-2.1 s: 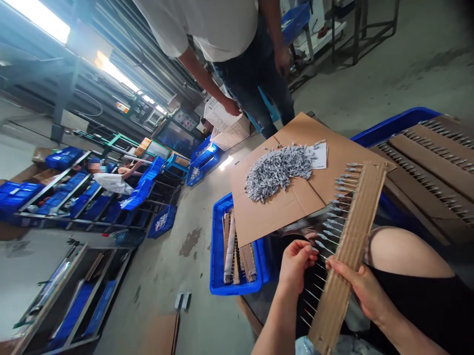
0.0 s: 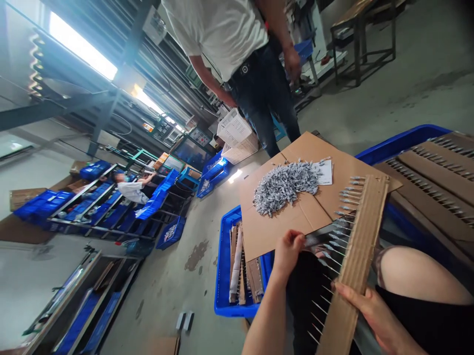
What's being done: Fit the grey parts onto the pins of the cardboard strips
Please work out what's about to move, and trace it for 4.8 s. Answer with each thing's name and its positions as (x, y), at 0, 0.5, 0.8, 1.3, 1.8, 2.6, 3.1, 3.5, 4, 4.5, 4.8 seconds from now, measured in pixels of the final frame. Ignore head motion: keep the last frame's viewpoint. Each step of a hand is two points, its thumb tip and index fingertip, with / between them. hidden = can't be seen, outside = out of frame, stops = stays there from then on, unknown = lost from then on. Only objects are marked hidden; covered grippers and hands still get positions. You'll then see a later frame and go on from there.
small grey part: hidden (289, 201) (314, 264) (321, 269) (322, 270) (326, 262) (327, 261) hidden hidden hidden hidden
small grey part: hidden hidden hidden hidden hidden hidden hidden (269, 214) (292, 245) (318, 279) (320, 277)
left hand: (308, 237)/(305, 239) (293, 207)/(294, 204) (311, 254)/(309, 258) (319, 262)/(316, 270) (321, 263)/(317, 271) (328, 258)/(325, 264) (330, 259)/(328, 265) (275, 217)/(275, 220) (291, 237)/(291, 240) (319, 277)/(319, 280) (321, 274)/(322, 277)
right hand: (336, 284)/(334, 288) (340, 282)/(335, 285) (337, 284)/(335, 286) (337, 281)/(335, 284) (336, 282)/(336, 284) (340, 274)/(337, 279) unknown

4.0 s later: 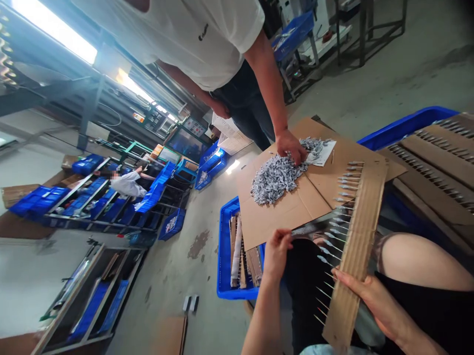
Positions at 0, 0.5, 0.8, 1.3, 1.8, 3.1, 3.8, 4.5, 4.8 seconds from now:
small grey part: (290, 235) (316, 267) (318, 265) (318, 265) (320, 265) (324, 268) hidden hidden hidden
small grey part: hidden hidden hidden hidden hidden hidden hidden (271, 206) (299, 249)
left hand: (289, 226)/(290, 229) (318, 265)/(317, 267) (319, 262)/(320, 264) (319, 262)/(319, 264) (320, 263)/(321, 264) (325, 263)/(321, 262) (323, 249)/(318, 255) (273, 211)/(274, 208) (294, 239)/(293, 242)

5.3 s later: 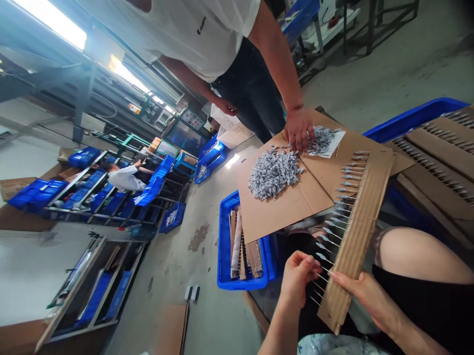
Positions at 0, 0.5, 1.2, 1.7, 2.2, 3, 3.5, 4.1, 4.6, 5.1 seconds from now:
cardboard strip with pins: (358, 240) (358, 240) (352, 233) (347, 235) (351, 236) (353, 235) (355, 238) (355, 238) stops
small grey part: (313, 260) (319, 264) (313, 270) (308, 271) (311, 271) (311, 262) hidden hidden hidden hidden
small grey part: hidden hidden hidden hidden hidden hidden hidden (272, 191) (285, 227) (303, 264)
left hand: (313, 257)/(310, 263) (319, 259)/(314, 267) (324, 281)/(319, 275) (318, 281)/(312, 278) (323, 278)/(316, 279) (312, 257)/(309, 265) (277, 200)/(276, 200) (277, 195)/(277, 195) (285, 223)/(287, 225) (299, 260)/(299, 261)
right hand: (329, 272)/(332, 277) (331, 271)/(331, 273) (334, 277)/(318, 271) (332, 281)/(319, 273) (326, 272)/(321, 273) (323, 270)/(320, 272) (327, 279)/(323, 280) (325, 283)/(319, 282) (326, 285)/(322, 283) (323, 277)/(322, 278)

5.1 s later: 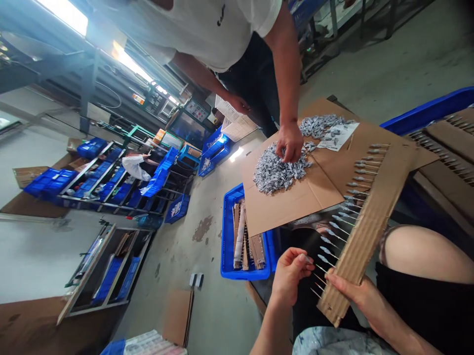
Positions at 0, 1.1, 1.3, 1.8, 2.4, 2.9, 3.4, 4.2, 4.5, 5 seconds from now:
cardboard strip with pins: (367, 232) (366, 228) (367, 226) (370, 224) (368, 228) (366, 228) (367, 231) (366, 227) (370, 220) (369, 221)
small grey part: hidden hidden hidden hidden hidden hidden hidden (288, 209) (296, 248) (309, 256)
left hand: (306, 254)/(305, 256) (312, 252)/(311, 253) (310, 245)/(308, 245) (290, 202)/(292, 200) (287, 203)/(288, 203) (282, 202)/(285, 202) (283, 204)/(285, 201) (290, 214)/(294, 212) (294, 247)/(295, 243) (309, 251)/(308, 258)

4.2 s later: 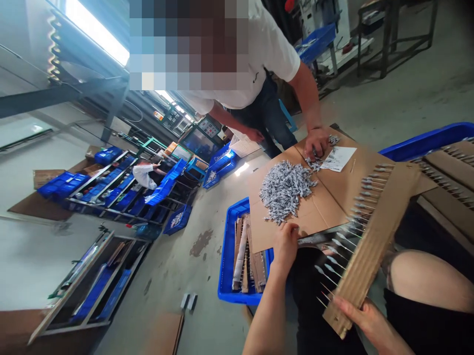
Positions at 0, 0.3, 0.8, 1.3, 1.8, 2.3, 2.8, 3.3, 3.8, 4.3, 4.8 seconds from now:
cardboard strip with pins: (372, 248) (375, 241) (374, 242) (375, 242) (376, 241) (375, 242) (375, 242) (374, 243) (375, 242) (376, 241) (377, 239)
small grey part: (293, 226) (303, 265) (315, 275) (319, 275) (320, 277) (323, 279) (322, 276) hidden hidden hidden hidden
small grey part: hidden hidden hidden hidden hidden hidden hidden hidden (289, 212) (289, 230) (315, 281)
left hand: (296, 231)/(300, 229) (301, 264)/(301, 261) (315, 270)/(314, 278) (317, 268)/(315, 276) (318, 270)/(316, 278) (322, 272)/(319, 281) (319, 268)/(317, 275) (295, 216)/(296, 215) (292, 218)/(294, 215) (294, 231)/(293, 228) (318, 279)/(318, 284)

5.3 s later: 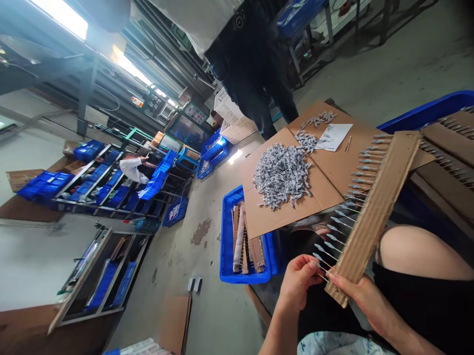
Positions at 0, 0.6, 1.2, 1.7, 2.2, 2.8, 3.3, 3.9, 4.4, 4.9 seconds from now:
small grey part: hidden hidden hidden hidden hidden hidden (259, 209) (303, 258) (316, 271) (317, 271)
left hand: (317, 262)/(317, 264) (323, 263)/(321, 269) (291, 207)/(295, 204) (291, 211)/(293, 208) (266, 200)/(267, 201) (256, 202)/(256, 201) (261, 213)/(262, 208) (298, 250)/(293, 255) (313, 264)/(309, 269) (313, 265)/(309, 270)
right hand: (330, 272)/(327, 274) (333, 271)/(332, 272) (331, 274)/(327, 270) (330, 277)/(327, 277) (330, 277)/(327, 277) (332, 281)/(327, 281) (329, 277)/(328, 276) stops

